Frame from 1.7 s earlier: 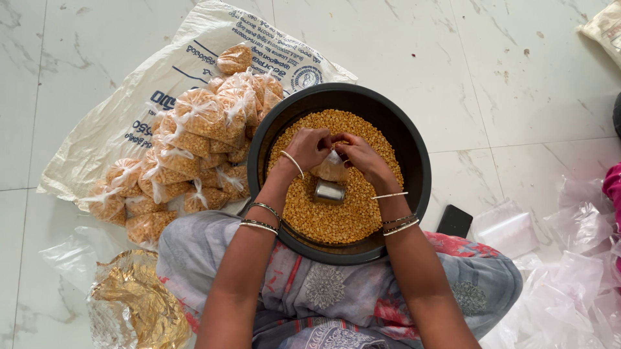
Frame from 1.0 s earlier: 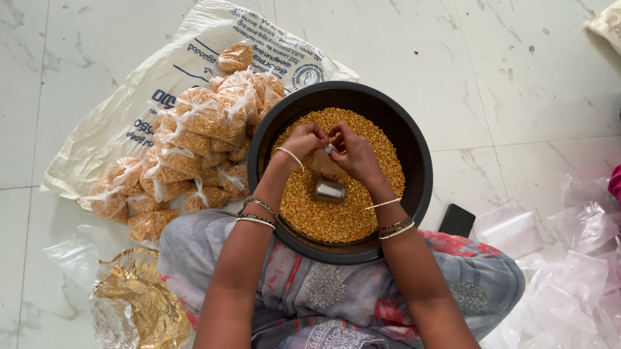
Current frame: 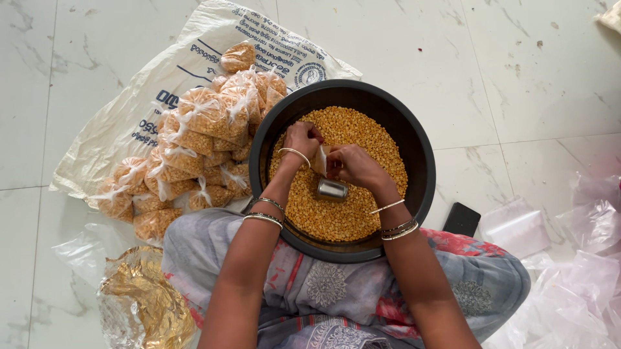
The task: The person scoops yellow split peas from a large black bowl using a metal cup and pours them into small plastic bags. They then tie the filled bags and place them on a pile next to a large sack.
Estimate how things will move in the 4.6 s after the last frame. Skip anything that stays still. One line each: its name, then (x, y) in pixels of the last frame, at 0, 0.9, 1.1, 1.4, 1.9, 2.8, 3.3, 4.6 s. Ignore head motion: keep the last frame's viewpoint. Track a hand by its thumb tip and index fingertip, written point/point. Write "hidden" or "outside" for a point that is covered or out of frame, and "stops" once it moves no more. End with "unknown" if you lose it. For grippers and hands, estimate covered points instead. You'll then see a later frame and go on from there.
small plastic bag of split peas: (320, 160) (336, 156) (331, 137) (311, 102) (230, 74) (200, 80) stops
left hand: (317, 140)/(319, 139) (337, 151)/(332, 141) (334, 129)/(329, 125) (307, 105)/(308, 104) (237, 74)/(241, 71) (269, 87)/(267, 75) (317, 141)/(320, 141) (326, 157)/(326, 156)
right hand: (336, 173)/(325, 166) (340, 135)/(349, 130) (346, 127)/(359, 114) (343, 127)/(355, 110) (335, 141)/(336, 135) (332, 144)/(333, 139) (334, 146)/(335, 140) (535, 303)/(547, 292)

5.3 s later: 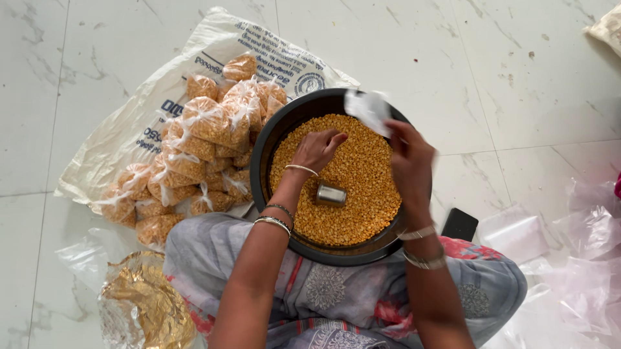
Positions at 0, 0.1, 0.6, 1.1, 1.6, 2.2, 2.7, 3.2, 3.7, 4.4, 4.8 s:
small clear plastic bag: (368, 111) (342, 99) (329, 108) (332, 114) (356, 109) (361, 110) (336, 117) (339, 116) (338, 124) (334, 131) (328, 118)
left hand: (346, 135)/(341, 142) (350, 130)/(346, 131) (318, 107)/(321, 109) (317, 110)/(317, 106) (329, 124)/(326, 108) (345, 141)/(341, 134) (309, 112)/(305, 110) (323, 115)/(323, 122) (329, 118)/(331, 123) (319, 111)/(321, 117) (310, 103)/(325, 112)
right hand: (392, 136)/(389, 124) (366, 120)/(361, 108) (338, 130)/(341, 122) (343, 128)/(353, 125) (383, 115)/(388, 119) (344, 124)/(357, 117) (339, 135)/(345, 130) (347, 123)/(350, 121) (349, 124)/(346, 118) (361, 123)/(351, 120) (326, 176)/(322, 165)

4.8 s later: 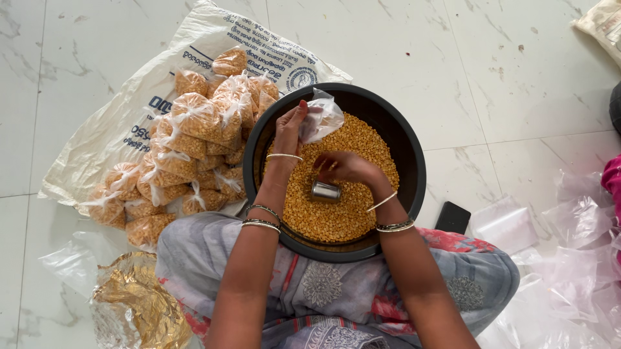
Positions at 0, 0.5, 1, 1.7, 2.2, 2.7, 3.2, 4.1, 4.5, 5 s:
metal cup: (326, 191) (317, 183) (340, 138) (342, 115) (346, 127) (339, 137) (342, 139) (336, 147) (340, 142) (349, 141)
small clear plastic bag: (321, 117) (323, 119) (319, 141) (323, 159) (312, 130) (317, 133) (320, 138) (314, 148) stops
left hand: (303, 102)/(319, 111) (305, 103)/(315, 108) (315, 118)/(319, 132) (328, 140)/(329, 152) (304, 109)/(311, 115) (316, 115)/(322, 121) (313, 118)/(316, 124) (311, 134)/(307, 128) (317, 128)/(311, 124) (309, 118)/(306, 119)
right hand: (320, 175)/(316, 164) (310, 182)/(316, 173) (328, 146)/(337, 140) (339, 132)/(351, 127) (337, 148)/(345, 115) (332, 159)/(338, 126) (330, 158)/(340, 128) (325, 163)/(334, 134) (329, 159)/(338, 124) (341, 152)/(354, 127)

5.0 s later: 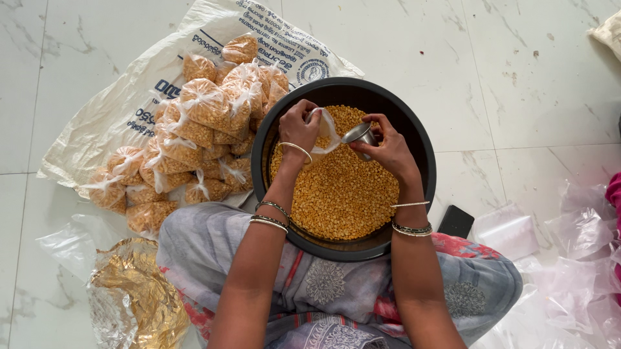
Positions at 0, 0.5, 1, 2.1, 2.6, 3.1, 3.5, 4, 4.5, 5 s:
metal cup: (360, 136) (339, 197) (342, 166) (355, 116) (355, 121) (340, 131) (332, 128) (356, 141) (341, 178) (341, 178)
small clear plastic bag: (323, 135) (320, 132) (320, 132) (325, 138) (325, 137) (321, 138) (321, 147) (324, 140) (330, 152) (339, 141)
left hand: (319, 109)/(316, 109) (314, 105)/(312, 106) (314, 105)/(313, 106) (324, 114)/(320, 114) (324, 110)/(319, 110) (321, 108)/(318, 109) (320, 107)/(317, 106) (318, 106)/(315, 107) (342, 132)/(340, 127) (317, 120)/(317, 110)
right hand: (350, 146)/(364, 121) (325, 184)/(338, 189) (335, 155)/(349, 162) (353, 132)/(358, 126) (348, 136)/(370, 112) (331, 149)/(339, 118) (336, 143)/(324, 118) (354, 157)/(351, 128) (333, 140)/(340, 130) (362, 127)/(367, 127)

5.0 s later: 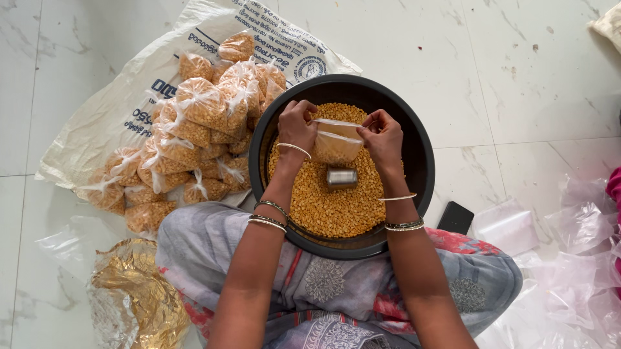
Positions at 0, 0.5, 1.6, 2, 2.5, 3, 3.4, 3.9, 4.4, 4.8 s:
small clear plastic bag: (337, 142) (344, 141) (337, 154) (331, 145) (342, 155) (338, 155) (330, 154) (327, 152) (323, 151) (334, 150)
left hand: (315, 121)/(314, 111) (339, 131)/(334, 125) (339, 124)/(343, 136) (336, 121)/(331, 124) (342, 144)/(338, 137) (334, 135)/(333, 132) (333, 136)/(332, 135) (325, 129)/(324, 131) (314, 127)/(317, 126) (339, 145)/(334, 130)
right hand: (359, 128)/(365, 127) (378, 123)/(371, 117) (340, 131)/(343, 129) (345, 122)/(342, 128) (344, 133)/(342, 137) (340, 141)/(339, 129) (334, 147)/(336, 130) (328, 141)/(330, 135) (332, 163)/(326, 155) (342, 130)/(344, 129)

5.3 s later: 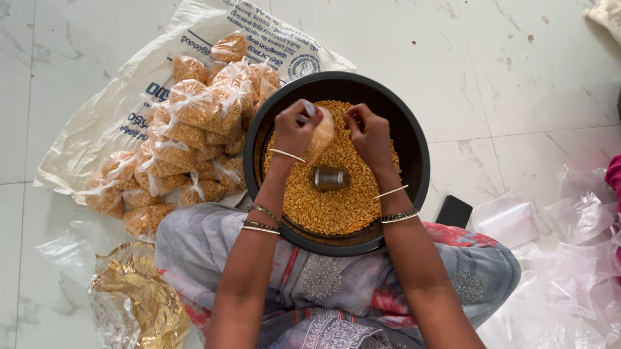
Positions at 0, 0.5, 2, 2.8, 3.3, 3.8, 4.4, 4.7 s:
small clear plastic bag: (318, 134) (235, 52) (197, 68) stops
empty clear plastic bag: hidden hidden hidden (411, 118) (333, 123) (342, 129) (341, 124) (331, 118)
left hand: (323, 111)/(318, 111) (222, 34)/(221, 33) (250, 69)/(240, 59) (352, 127)/(357, 122) (342, 130)/(335, 103) (347, 137)/(349, 107) (325, 117)/(328, 115) (312, 106)/(311, 106)
right hand: (346, 115)/(348, 115) (342, 119)/(345, 121) (491, 290)/(495, 292) (415, 145)/(419, 142) (347, 147)/(342, 144) (346, 125)/(349, 115) (360, 124)/(353, 113) (348, 123)/(350, 118)

